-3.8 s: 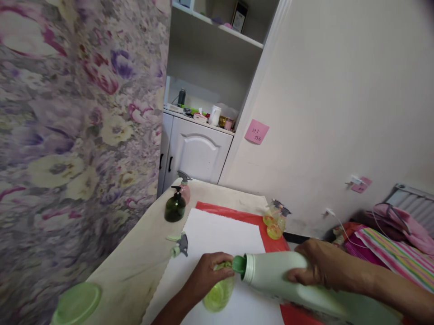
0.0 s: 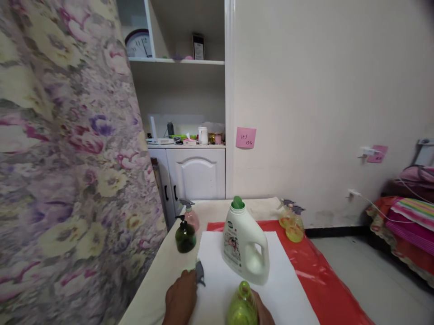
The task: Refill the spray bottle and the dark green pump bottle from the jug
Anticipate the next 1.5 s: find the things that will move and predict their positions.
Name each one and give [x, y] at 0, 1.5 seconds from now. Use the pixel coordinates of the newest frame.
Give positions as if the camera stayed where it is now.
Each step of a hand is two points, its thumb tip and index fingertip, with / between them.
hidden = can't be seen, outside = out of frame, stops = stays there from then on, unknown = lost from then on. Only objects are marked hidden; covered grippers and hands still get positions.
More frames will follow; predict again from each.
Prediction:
grey and green spray trigger head: [199, 273] [250, 268]
left hand: [190, 287]/[197, 278] [251, 287]/[246, 273]

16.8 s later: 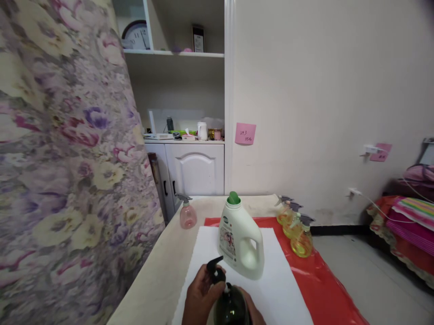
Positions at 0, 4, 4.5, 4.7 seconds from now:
pale green detergent jug: [240, 239] [244, 245] [279, 284] [278, 287]
dark green pump bottle: [230, 308] [227, 294] [225, 305] [224, 308]
black pump head with tube: [216, 270] [189, 280] stops
left hand: [224, 281]/[220, 269] [229, 302]/[234, 284] [229, 296]/[234, 282] [229, 296]/[234, 281]
right hand: [237, 304]/[233, 288] [261, 237]/[267, 259] [301, 285]/[310, 301] unknown

